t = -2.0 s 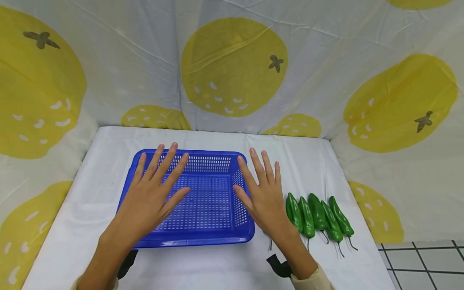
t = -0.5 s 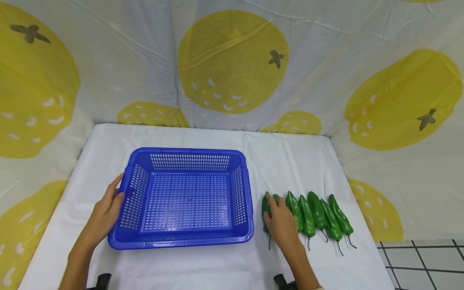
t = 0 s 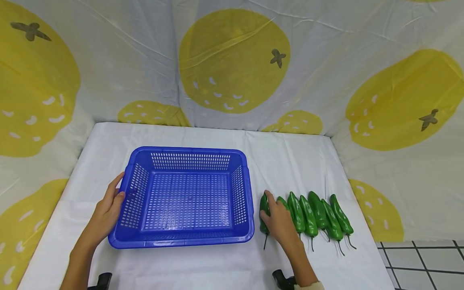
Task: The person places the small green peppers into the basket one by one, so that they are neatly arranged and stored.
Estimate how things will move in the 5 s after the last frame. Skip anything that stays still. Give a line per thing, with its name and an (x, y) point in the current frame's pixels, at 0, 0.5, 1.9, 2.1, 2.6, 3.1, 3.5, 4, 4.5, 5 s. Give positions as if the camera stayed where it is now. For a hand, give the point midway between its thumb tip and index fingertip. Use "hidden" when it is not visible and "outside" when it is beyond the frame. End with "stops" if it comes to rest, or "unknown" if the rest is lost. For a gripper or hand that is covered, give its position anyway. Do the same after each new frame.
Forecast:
small green pepper: (265, 213) (269, 199) (223, 164) (214, 164) (198, 164) (179, 169) (170, 173) (161, 178) (157, 185) (152, 192)
right hand: (269, 201) (274, 187) (224, 153) (214, 155) (196, 156) (176, 162) (166, 166) (156, 171) (153, 178) (154, 182)

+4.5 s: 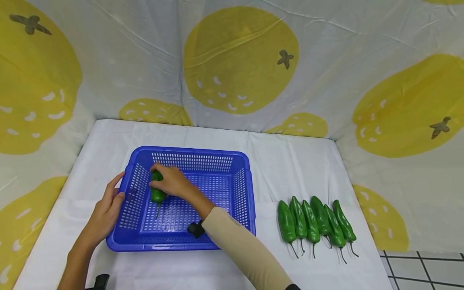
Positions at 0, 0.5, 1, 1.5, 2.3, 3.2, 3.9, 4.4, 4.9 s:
small green pepper: (286, 221) (286, 221) (286, 221) (286, 221) (286, 221) (283, 221) (282, 218) (275, 206) (256, 191)
right hand: (153, 178) (154, 182) (165, 170) (207, 171) (283, 200) (285, 215) (285, 209) (276, 197) (255, 181)

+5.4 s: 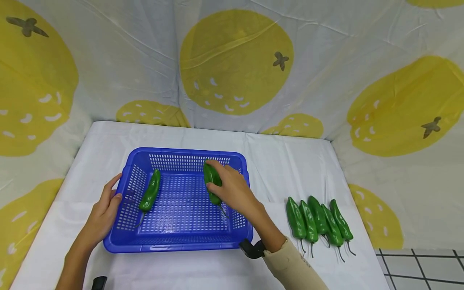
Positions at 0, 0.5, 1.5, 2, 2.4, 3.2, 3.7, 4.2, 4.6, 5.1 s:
small green pepper: (213, 184) (191, 184) (170, 191) (165, 193) stops
right hand: (211, 173) (188, 174) (168, 183) (166, 181) (170, 179) (221, 169) (257, 177) (292, 193) (302, 203) (299, 212)

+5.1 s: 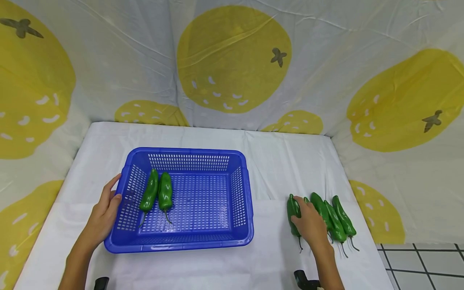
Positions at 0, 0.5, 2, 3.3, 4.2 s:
small green pepper: (294, 215) (295, 216) (277, 186) (235, 163) (199, 174)
right hand: (300, 209) (299, 208) (281, 177) (236, 154) (197, 164)

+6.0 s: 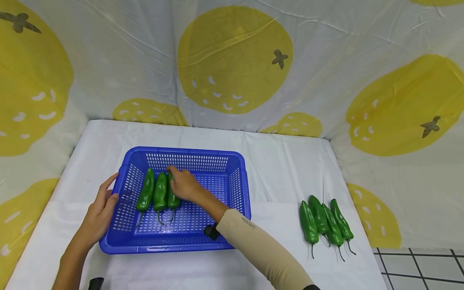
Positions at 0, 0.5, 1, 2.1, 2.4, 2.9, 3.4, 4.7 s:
small green pepper: (308, 222) (308, 222) (308, 222) (308, 222) (308, 222) (306, 221) (305, 222) (301, 215)
right hand: (173, 175) (181, 173) (197, 171) (297, 194) (312, 204) (315, 211) (312, 214) (306, 206)

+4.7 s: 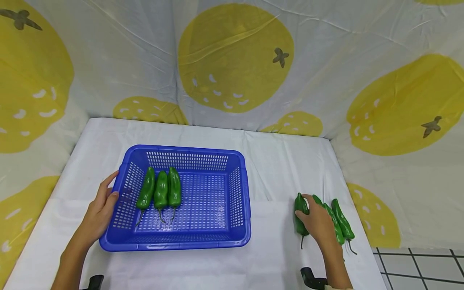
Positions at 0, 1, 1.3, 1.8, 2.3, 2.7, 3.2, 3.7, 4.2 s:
small green pepper: (301, 214) (278, 195) (270, 189) (255, 179) (233, 173) (218, 174) (205, 179) (198, 181) (191, 184)
right hand: (306, 206) (282, 185) (273, 179) (257, 168) (234, 162) (218, 163) (204, 169) (196, 171) (189, 177)

